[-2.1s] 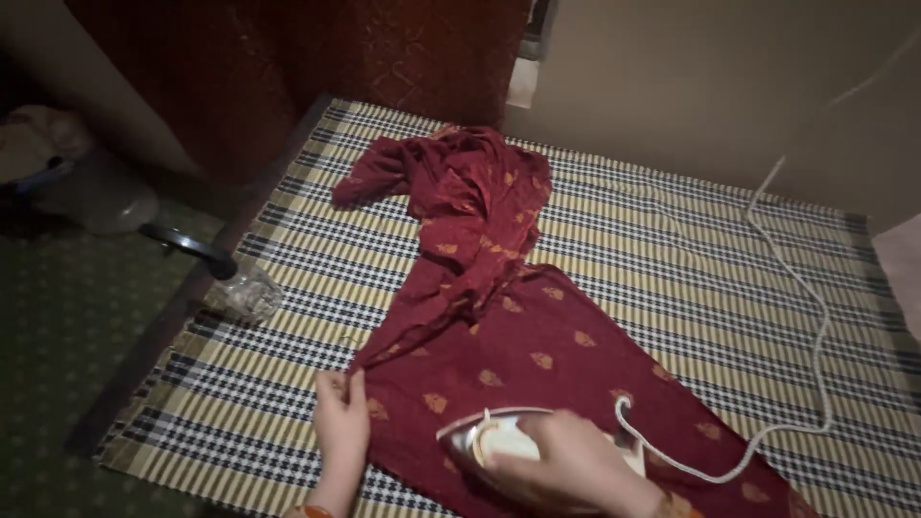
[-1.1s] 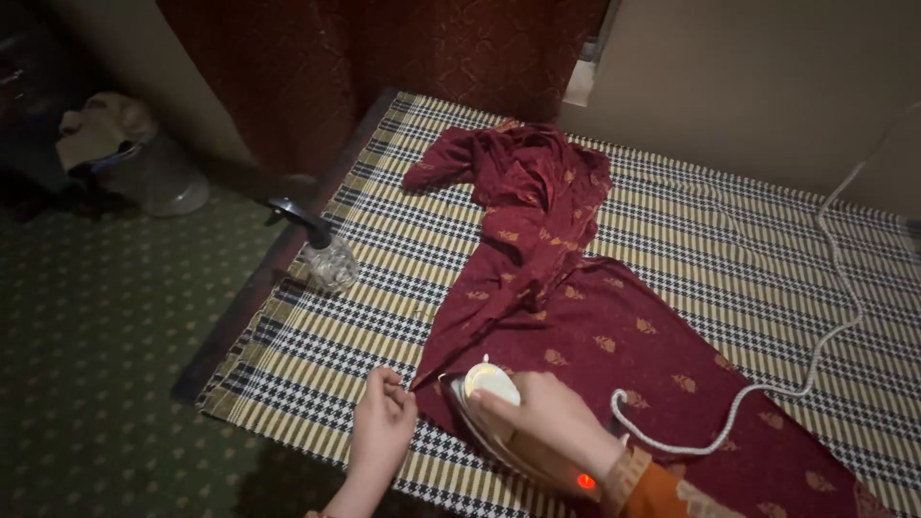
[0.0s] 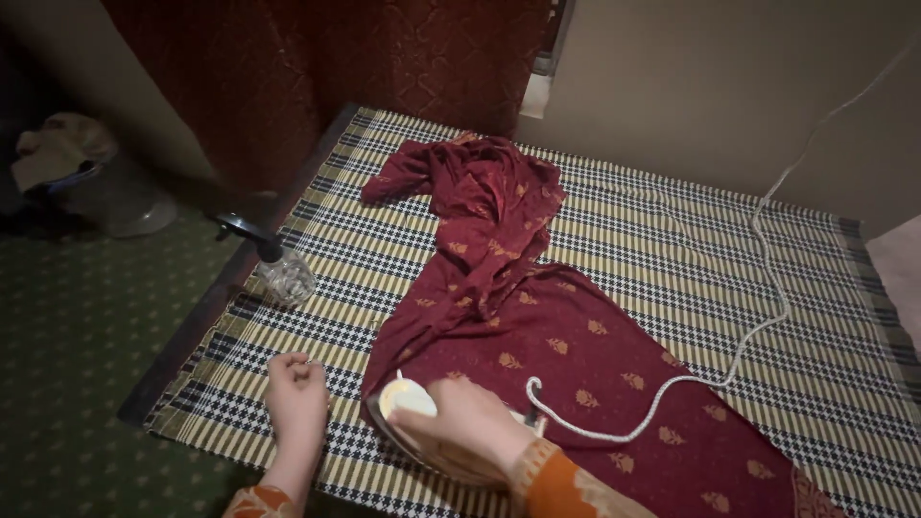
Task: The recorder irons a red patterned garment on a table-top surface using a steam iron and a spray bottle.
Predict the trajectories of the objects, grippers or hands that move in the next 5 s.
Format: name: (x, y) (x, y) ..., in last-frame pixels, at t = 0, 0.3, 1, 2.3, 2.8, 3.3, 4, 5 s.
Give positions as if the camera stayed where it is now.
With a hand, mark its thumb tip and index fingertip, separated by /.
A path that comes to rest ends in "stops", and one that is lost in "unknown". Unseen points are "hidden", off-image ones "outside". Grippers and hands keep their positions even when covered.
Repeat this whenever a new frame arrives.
white and chrome iron: (446, 436) (538, 439) (736, 372) (783, 342) (783, 342) (783, 342) (783, 342) (773, 372)
red patterned garment: (511, 302) (513, 293) (529, 289) (505, 325) (524, 346) (556, 374) (547, 410) (546, 357)
left hand: (320, 363)/(309, 358) (370, 355)/(353, 355) (396, 333)/(384, 335) (396, 332)/(397, 337) (408, 385)/(379, 362) (442, 415)/(426, 380) (411, 477)/(418, 452) (417, 378)/(379, 363)
right hand: (396, 416)/(434, 410) (500, 408)/(528, 410) (737, 306)/(748, 328) outside/(802, 510) outside outside outside (778, 332)/(792, 345)

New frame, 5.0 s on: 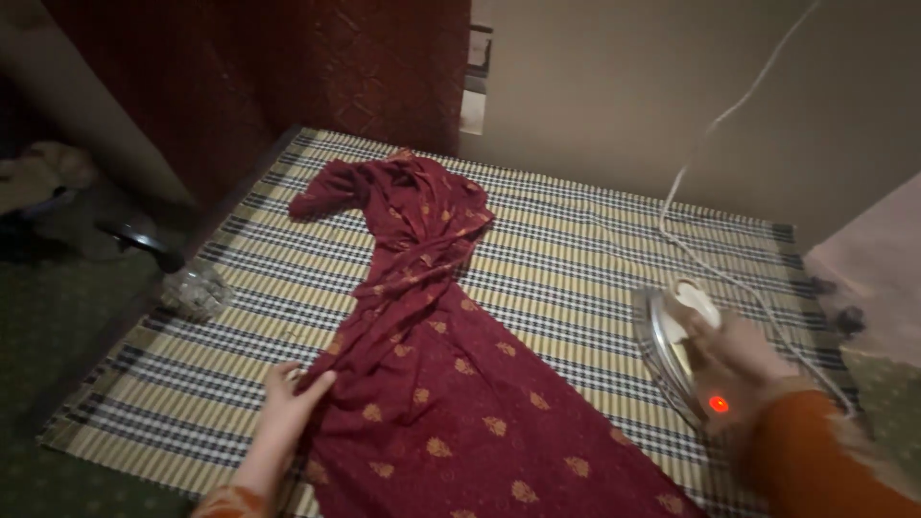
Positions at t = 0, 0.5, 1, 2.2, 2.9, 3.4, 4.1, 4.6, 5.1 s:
white and chrome iron: (691, 360) (617, 395) (526, 412) (486, 415) (457, 405) (391, 390) (339, 416) (382, 449) (421, 354)
red patterned garment: (432, 345) (409, 306) (372, 294) (376, 306) (368, 325) (362, 322) (342, 323) (342, 323) (312, 286)
left hand: (329, 375)/(299, 364) (368, 325)/(354, 325) (280, 331)/(281, 332) (272, 387)/(284, 398) (302, 457)/(307, 469) (292, 439)/(291, 453) (239, 457)/(240, 451) (253, 412)/(252, 409) (256, 311)/(258, 312)
right hand: (688, 319)/(710, 333) (588, 353)/(607, 359) (512, 387)/(542, 396) (454, 400)/(483, 384) (414, 388)/(443, 380) (341, 385)/(380, 368) (283, 420)/(328, 402) (337, 464)/(370, 431) (390, 330)/(426, 333)

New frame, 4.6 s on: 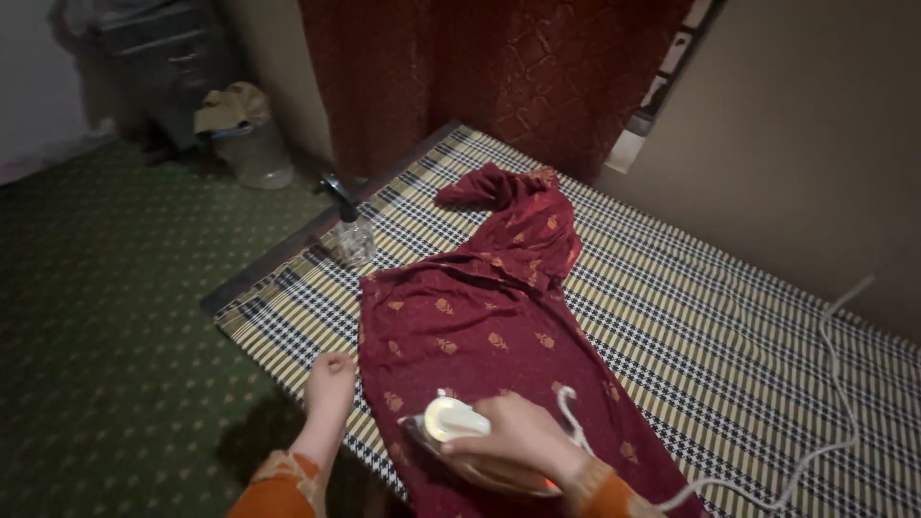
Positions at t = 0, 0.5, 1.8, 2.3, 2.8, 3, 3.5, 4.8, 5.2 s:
white and chrome iron: (482, 453) (510, 341) (495, 307) (573, 322) (481, 244) (473, 244) (543, 294) (906, 474) (916, 438)
red patterned garment: (482, 324) (456, 275) (482, 257) (471, 245) (454, 225) (454, 231) (471, 241) (549, 301) (558, 287)
left hand: (349, 364)/(347, 359) (383, 275)/(380, 275) (444, 268)/(456, 257) (429, 219)/(426, 218) (405, 205)/(403, 199) (403, 207)/(399, 197) (417, 235)/(413, 223) (579, 325)/(572, 310) (543, 316)/(535, 313)
right hand: (447, 453)/(471, 430) (509, 340)/(536, 354) (488, 360)/(513, 361) (577, 348)/(596, 366) (458, 253)/(483, 263) (446, 243)/(472, 260) (515, 296)/(535, 309) (870, 417)/(868, 451) (890, 387)/(897, 429)

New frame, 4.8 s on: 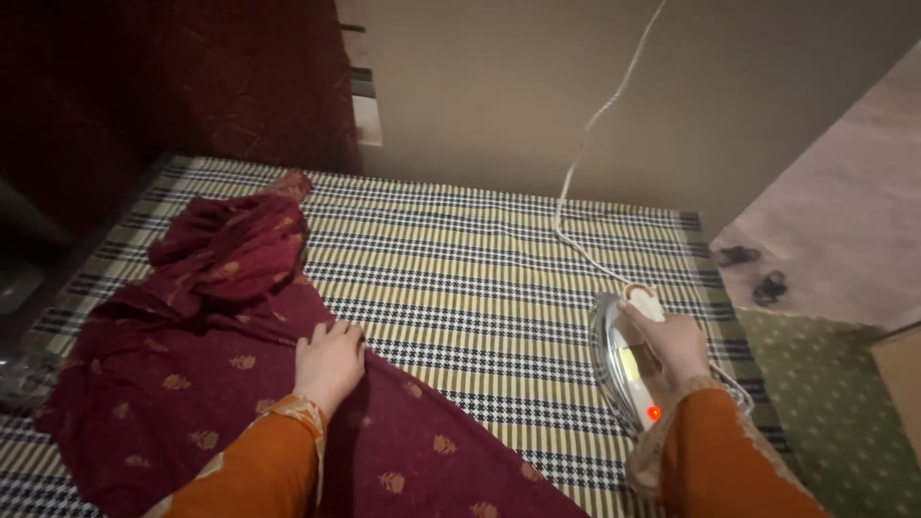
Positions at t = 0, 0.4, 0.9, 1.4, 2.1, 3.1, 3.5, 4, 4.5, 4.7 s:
white and chrome iron: (633, 363) (631, 327) (700, 386) (714, 413) (673, 428) stops
red patterned garment: (245, 367) (241, 351) (242, 365) (236, 373) (106, 381) (38, 202) (102, 168) (105, 173) (266, 293) (274, 316)
left hand: (358, 347)/(351, 331) (324, 352)/(317, 352) (325, 348)/(309, 322) (292, 351)/(282, 341) (161, 345)/(159, 317) outside outside outside (356, 195)/(349, 127) (354, 322)/(361, 318)
right hand: (625, 308)/(641, 333) (628, 274)/(650, 304) (718, 417)/(714, 420) (706, 458)/(747, 470) (181, 351)/(191, 322) (410, 265)/(403, 221) (536, 323)/(530, 265) (516, 394)/(530, 351) (443, 434)/(432, 427) (441, 464)/(459, 468)

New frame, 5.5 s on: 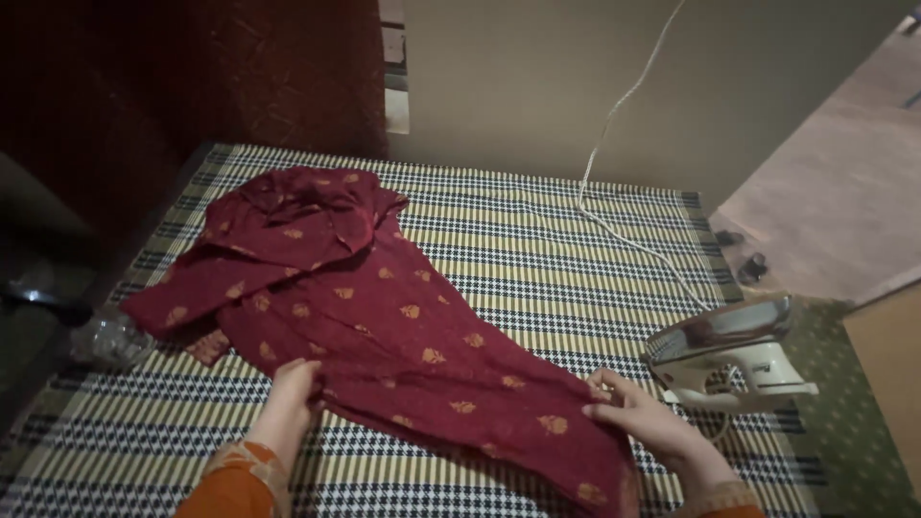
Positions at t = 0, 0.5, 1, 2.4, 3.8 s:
red patterned garment: (353, 309) (361, 303) (350, 294) (380, 244) (320, 284)
left hand: (319, 364)/(317, 361) (266, 306)/(251, 324) (200, 245)/(251, 258) (352, 237)/(355, 244) (145, 324)/(49, 364)
right hand: (590, 413)/(589, 403) (602, 420)/(591, 407) (579, 410)/(578, 410) (567, 490)/(580, 473) (565, 433)/(579, 396)

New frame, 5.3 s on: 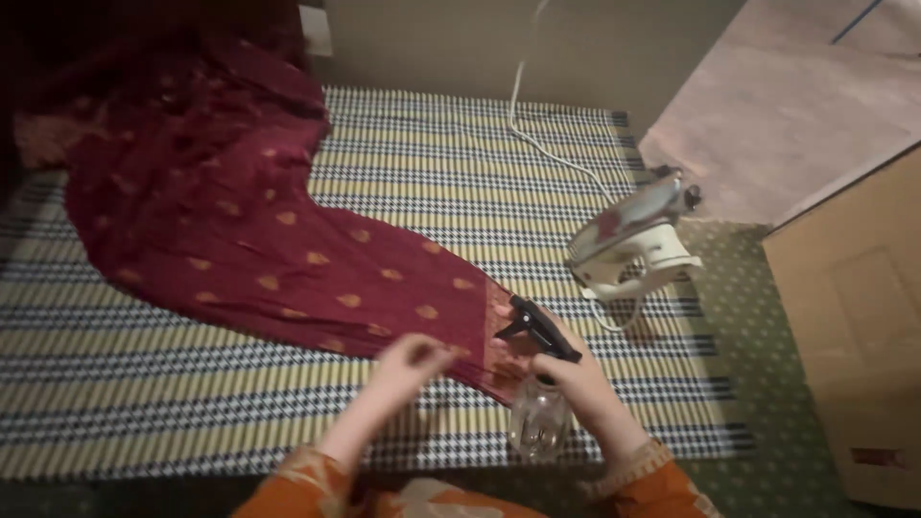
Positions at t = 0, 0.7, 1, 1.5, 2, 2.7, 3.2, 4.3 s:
red patterned garment: (252, 230) (282, 248) (277, 257) (286, 263) (264, 239) (239, 218) (246, 213) (250, 203)
clear spray bottle with black nozzle: (541, 396) (624, 443) (600, 435) (539, 410) (497, 376) (404, 347) (350, 320) (331, 307)
left hand: (452, 357)/(442, 353) (379, 371)/(381, 373) (369, 388)/(367, 393) (352, 365)/(355, 373) (289, 348)/(291, 354) (198, 310)/(204, 309) (156, 283)/(164, 279) (117, 213)/(121, 197)
right hand: (536, 370)/(523, 308) (562, 419)/(559, 400) (546, 399)/(545, 399) (483, 362)/(488, 357) (443, 299)/(449, 323) (320, 277)/(336, 286) (237, 239)/(266, 246) (196, 211)/(235, 221)

